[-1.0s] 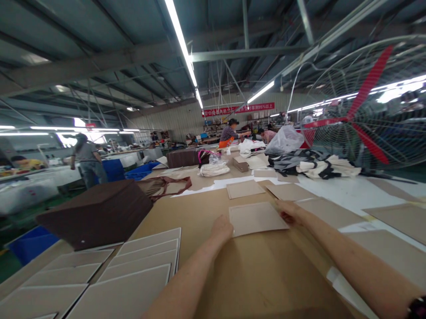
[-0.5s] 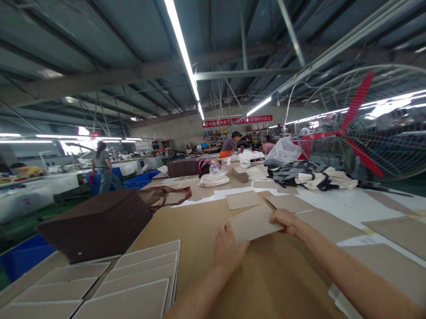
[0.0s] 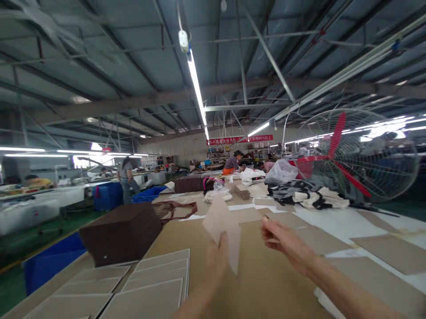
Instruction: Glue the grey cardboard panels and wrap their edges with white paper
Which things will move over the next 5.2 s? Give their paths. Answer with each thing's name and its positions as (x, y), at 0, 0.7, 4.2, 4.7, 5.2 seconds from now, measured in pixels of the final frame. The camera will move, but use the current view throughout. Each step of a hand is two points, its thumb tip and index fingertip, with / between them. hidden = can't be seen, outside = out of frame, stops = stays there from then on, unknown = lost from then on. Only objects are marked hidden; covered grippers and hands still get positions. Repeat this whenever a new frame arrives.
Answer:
grey cardboard panel: (222, 227) (256, 278) outside outside outside
left hand: (225, 235)/(227, 234) (250, 297)/(250, 286) unknown
right hand: (264, 219)/(265, 232) (301, 256)/(300, 255) outside outside outside

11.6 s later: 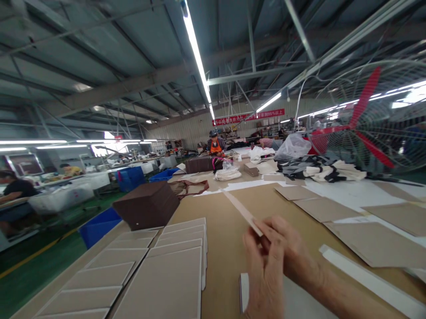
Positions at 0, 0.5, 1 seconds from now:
grey cardboard panel: (242, 211) (263, 234) (290, 249)
left hand: (272, 240)/(256, 226) (244, 261)/(244, 274) (243, 275)/(246, 279)
right hand: (262, 235)/(253, 223) (306, 225)/(299, 212) (322, 226)/(320, 221)

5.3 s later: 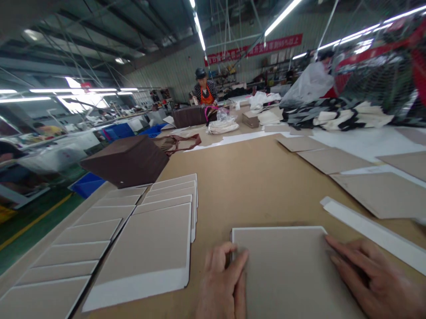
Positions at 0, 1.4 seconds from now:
grey cardboard panel: (290, 273) (298, 279)
left hand: (236, 276)/(247, 251) outside/(266, 268)
right hand: (333, 261)/(323, 239) (328, 225)/(321, 221)

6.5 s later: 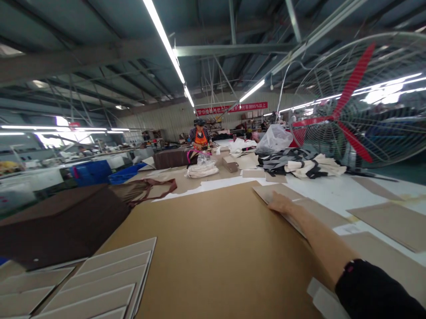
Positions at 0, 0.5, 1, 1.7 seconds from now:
grey cardboard panel: (276, 192) (277, 191) (269, 206) outside
right hand: (268, 204)/(270, 199) (268, 199)/(270, 196) (303, 211)/(300, 213) unknown

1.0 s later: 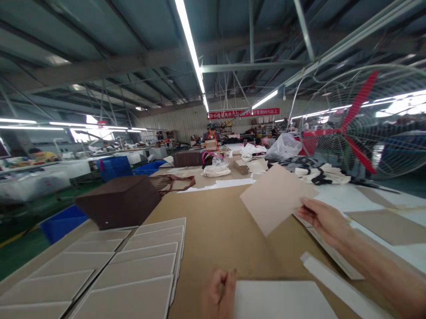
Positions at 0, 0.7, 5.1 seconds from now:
grey cardboard panel: (276, 197) (309, 297) outside
left hand: (233, 268)/(231, 294) (231, 300)/outside unknown
right hand: (301, 200)/(299, 203) outside (329, 311)/(317, 299)

